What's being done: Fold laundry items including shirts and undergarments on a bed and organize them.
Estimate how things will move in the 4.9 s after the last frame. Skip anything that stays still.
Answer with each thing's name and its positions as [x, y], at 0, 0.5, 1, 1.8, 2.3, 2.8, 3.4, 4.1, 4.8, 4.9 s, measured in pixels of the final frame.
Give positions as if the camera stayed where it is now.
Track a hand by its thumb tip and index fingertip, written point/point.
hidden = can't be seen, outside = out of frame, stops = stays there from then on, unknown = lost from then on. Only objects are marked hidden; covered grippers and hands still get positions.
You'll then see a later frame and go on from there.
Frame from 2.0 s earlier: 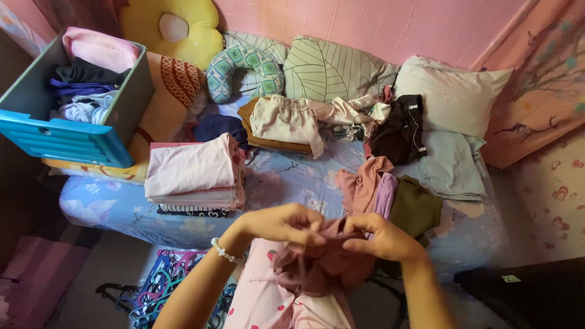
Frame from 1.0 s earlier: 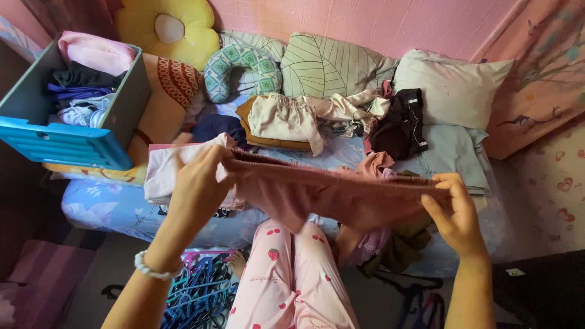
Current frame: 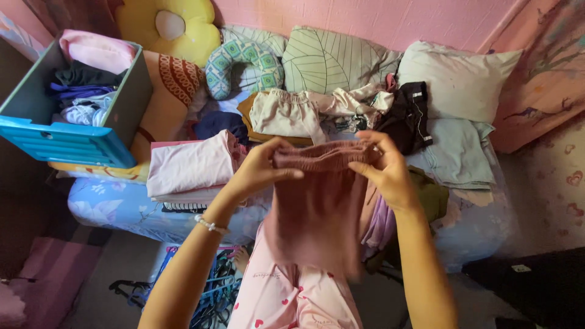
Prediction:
dusty rose shorts: [318, 206] [296, 262] [294, 248] [287, 112] [290, 120] [283, 115] stops
lilac ribbed shorts: [379, 222] [379, 222] [379, 222] [379, 222] [379, 222] [381, 185] [349, 227] [338, 261] [311, 251] [316, 254]
left hand: [299, 182]/[293, 157] [281, 323]/[281, 307] [280, 234]/[261, 223] [267, 110]/[255, 90] [279, 132]/[272, 111] [327, 207]/[327, 190] [360, 191]/[359, 174] [287, 194]/[279, 177] [316, 195]/[312, 198] [323, 205]/[327, 197]
right hand: [351, 166]/[357, 139] [347, 315]/[343, 303] [308, 237]/[325, 221] [308, 106]/[317, 98] [319, 142]/[325, 129] [394, 183]/[404, 179] [370, 197]/[388, 157] [383, 221]/[386, 199] [331, 209]/[346, 198] [326, 217]/[350, 177]

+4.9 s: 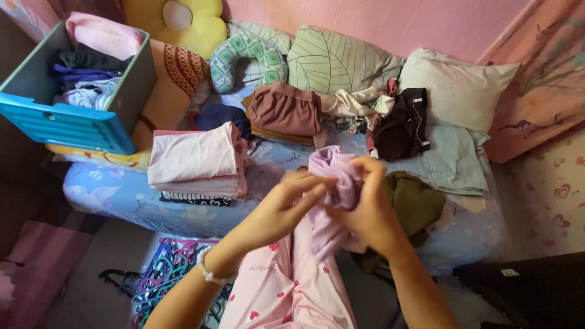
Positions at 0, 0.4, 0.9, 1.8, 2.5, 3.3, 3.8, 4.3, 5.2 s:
lilac ribbed shorts: [333, 196] [319, 203] [306, 264] [308, 219] [296, 91] [294, 112] stops
peach shorts: [364, 184] [364, 184] [364, 184] [364, 184] [364, 184] [337, 190] [336, 191] [324, 196] [323, 207]
left hand: [324, 190]/[328, 184] [320, 182]/[316, 159] [280, 324]/[296, 300] [285, 222]/[275, 218] [292, 111]/[292, 93] [324, 218]/[320, 203] [287, 172]/[283, 163] [266, 172]/[270, 163] [257, 178]/[253, 170]
right hand: [326, 204]/[352, 166] [351, 176]/[358, 141] outside/[348, 304] [329, 220]/[333, 218] [300, 113]/[306, 96] [338, 158]/[336, 159] unknown

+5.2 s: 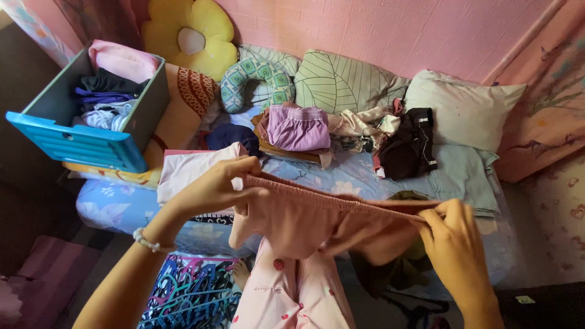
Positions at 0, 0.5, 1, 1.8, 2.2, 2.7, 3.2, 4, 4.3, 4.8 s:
peach shorts: [324, 219] [327, 216] [334, 209] [297, 274] [295, 272] [303, 187] [301, 119] [296, 121] stops
olive green shorts: [393, 265] [393, 265] [393, 265] [393, 265] [393, 265] [393, 265] [393, 265] [398, 226] [371, 225] [310, 249]
left hand: [261, 192]/[257, 184] [288, 165]/[277, 151] [312, 183]/[309, 143] [275, 328]/[281, 302] [279, 258]/[260, 246] [281, 179]/[271, 180] [297, 125]/[293, 110] [331, 238]/[333, 224] [353, 263]/[347, 230] [297, 224]/[308, 225]
right hand: [417, 225]/[423, 214] [402, 181]/[412, 162] [361, 184]/[356, 155] [338, 323]/[334, 298] [320, 257]/[333, 246] [338, 189]/[345, 187] [304, 127]/[309, 111] [405, 251]/[437, 255] [402, 230]/[404, 223] [347, 274]/[355, 238]

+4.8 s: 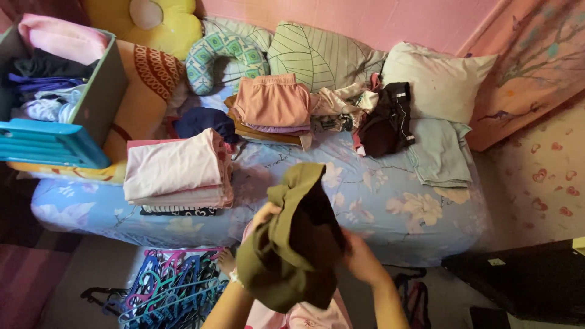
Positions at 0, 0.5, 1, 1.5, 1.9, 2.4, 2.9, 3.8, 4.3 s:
olive green shorts: [291, 239] [282, 227] [290, 277] [288, 268] [271, 221] [291, 202] [281, 239] [304, 220] [306, 237]
left hand: [278, 210]/[290, 210] [237, 209]/[250, 207] [262, 228]/[255, 220] [250, 208]/[248, 207] [226, 181]/[258, 164] [210, 170]/[218, 153] [226, 163]/[212, 157] [313, 197]/[303, 176] [301, 184]/[306, 173]
right hand: [331, 256]/[337, 219] [431, 231]/[419, 223] [331, 238]/[334, 233] [346, 216]/[340, 209] [367, 191]/[356, 180] [402, 202]/[404, 188] [386, 230]/[383, 202] [320, 202]/[322, 170] [348, 196]/[349, 167]

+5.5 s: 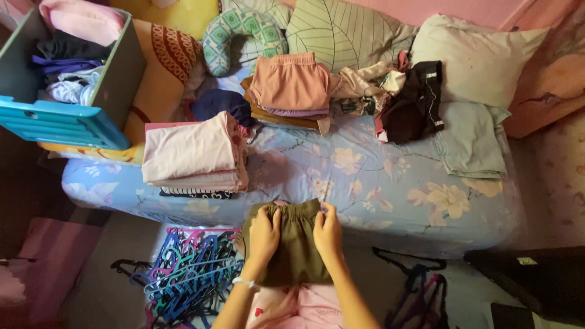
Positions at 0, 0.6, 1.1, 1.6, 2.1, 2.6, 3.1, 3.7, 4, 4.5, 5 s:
olive green shorts: [292, 243] [299, 207] [304, 73] [295, 75] stops
dark brown shorts: [412, 103] [412, 103] [412, 103] [412, 103] [424, 108] [355, 182] [350, 176] [360, 224] [331, 184] [350, 200] [328, 225]
cream floral satin garment: [366, 83] [366, 83] [366, 83] [366, 83] [377, 96] [324, 144] stops
red garment with white trim: [379, 128] [379, 128] [379, 128] [384, 139] [388, 150] [341, 182] stops
left hand: [279, 216]/[268, 209] [278, 186]/[272, 182] [289, 70]/[275, 43] [307, 90]/[295, 60] [318, 208]/[315, 188] [316, 209]/[305, 193] [345, 217]/[353, 185] [284, 181]/[273, 166] [272, 144]/[256, 131] [333, 173]/[321, 142] [308, 190]/[311, 157]
right hand: [321, 215]/[328, 205] [327, 197]/[326, 196] [330, 72]/[343, 61] [367, 106]/[385, 89] [392, 143]/[394, 139] [359, 187]/[370, 181] [366, 220]/[353, 201] [442, 206]/[452, 182] [452, 174]/[475, 162] [378, 164]/[379, 143] [378, 180]/[370, 158]

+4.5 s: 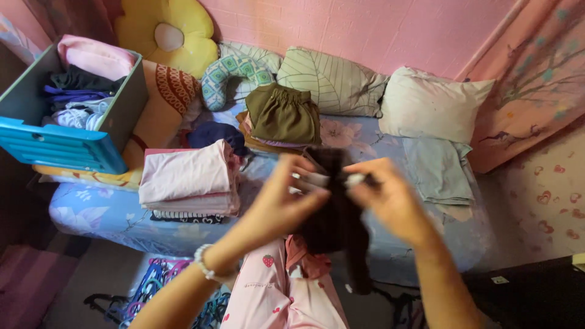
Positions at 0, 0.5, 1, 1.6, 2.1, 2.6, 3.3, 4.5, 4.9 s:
dark brown shorts: [334, 215] [315, 240] [293, 260] [281, 259] [282, 259] [296, 99] [285, 96] [285, 103] [285, 103]
red garment with white trim: [306, 259] [306, 259] [306, 259] [306, 259] [306, 259] [306, 259] [306, 259] [319, 226] [332, 233]
left hand: [319, 194]/[308, 167] [296, 212]/[300, 182] [273, 328]/[277, 319] [266, 251]/[255, 235] [260, 260]/[245, 262] [269, 119]/[259, 104] [284, 110]/[280, 96] [317, 231]/[313, 197] [334, 233]/[338, 213]
right hand: [358, 188]/[357, 169] [358, 201]/[350, 182] [355, 328]/[337, 311] [308, 243]/[311, 229] [308, 267]/[332, 265] [325, 135]/[338, 139] [287, 117]/[290, 103] [354, 239]/[351, 236] [351, 228]/[353, 209]

